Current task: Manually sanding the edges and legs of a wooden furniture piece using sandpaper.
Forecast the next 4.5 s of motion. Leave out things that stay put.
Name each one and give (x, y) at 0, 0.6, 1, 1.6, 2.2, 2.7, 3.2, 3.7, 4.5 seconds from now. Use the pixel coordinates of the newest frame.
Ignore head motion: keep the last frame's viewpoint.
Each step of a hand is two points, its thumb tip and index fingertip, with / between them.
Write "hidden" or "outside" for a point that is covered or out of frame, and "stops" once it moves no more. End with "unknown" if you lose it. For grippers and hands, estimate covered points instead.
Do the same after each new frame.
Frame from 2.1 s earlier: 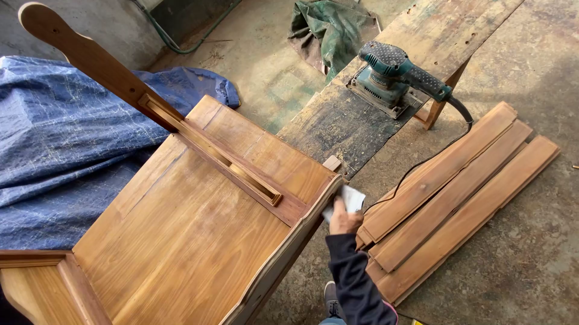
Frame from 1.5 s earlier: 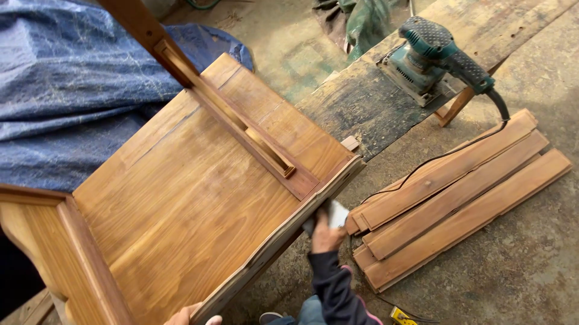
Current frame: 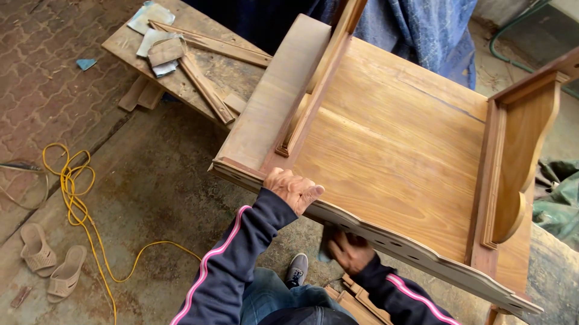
folded sheet of sandpaper: (327, 246) (306, 230) (269, 216) (256, 204) (258, 204) (311, 229) (326, 231) (337, 235) (356, 253)
left hand: (321, 190)/(306, 194) (260, 165)/(257, 163) (248, 167)/(254, 165) (248, 168)/(252, 167) (248, 168)/(251, 167) (253, 168)/(258, 165) (306, 191)/(301, 183) (305, 190)/(300, 182) (283, 186)/(286, 179)
right hand: (340, 253)/(333, 240) (318, 230)/(311, 220) (280, 216)/(276, 208) (265, 206)/(264, 197) (269, 201)/(268, 201) (317, 229)/(318, 224) (328, 229)/(336, 227) (348, 237)/(350, 238) (360, 246)/(356, 258)

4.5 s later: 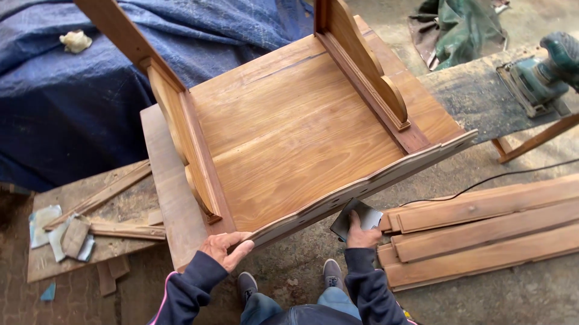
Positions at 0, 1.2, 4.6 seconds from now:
folded sheet of sandpaper: (356, 219) (303, 228) (355, 222)
left hand: (249, 245)/(248, 236) (224, 241)/(236, 230) unknown
right hand: (353, 212)/(361, 222) (297, 222)/(302, 227) (347, 213)/(352, 215)

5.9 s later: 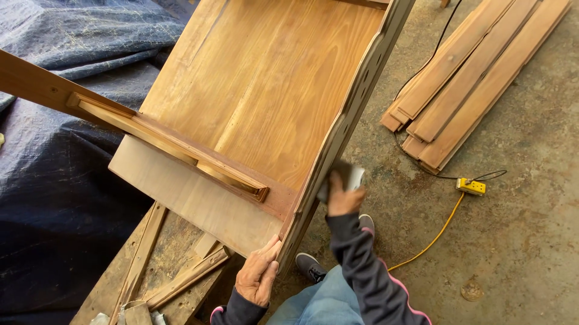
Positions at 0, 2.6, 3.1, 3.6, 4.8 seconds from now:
folded sheet of sandpaper: (343, 180) (347, 146) (366, 107) (382, 93) (299, 265)
right hand: (336, 179)/(355, 187) (346, 146)/(353, 132) (366, 101)/(371, 90) (378, 91)/(383, 80) (303, 275)/(301, 251)

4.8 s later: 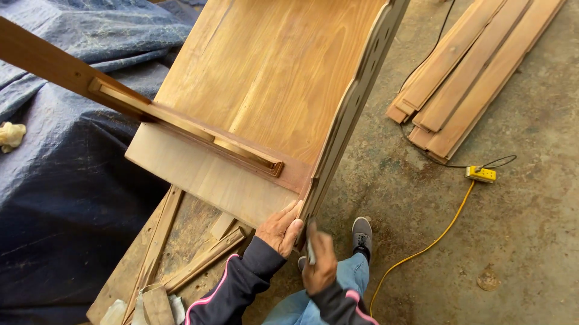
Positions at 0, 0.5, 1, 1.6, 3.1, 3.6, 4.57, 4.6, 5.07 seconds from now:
folded sheet of sandpaper: (311, 242) (301, 252) (312, 244) (305, 244) (329, 199) (328, 223) (332, 189) (329, 196) (334, 182)
left hand: (298, 222)/(300, 202) (296, 222)/(297, 201) (296, 220)/(297, 199) (296, 221)/(296, 200) (295, 220)/(297, 200) (296, 221)/(297, 200) (292, 228)/(293, 208) (291, 229)/(292, 209) (286, 198)/(278, 185)
right hand: (316, 253)/(313, 226) (312, 263)/(308, 230) (314, 250)/(312, 227) (311, 248)/(311, 224) (323, 200)/(324, 201) (323, 221)/(330, 212) (327, 186)/(333, 179) (324, 194)/(327, 186) (335, 169)/(336, 163)

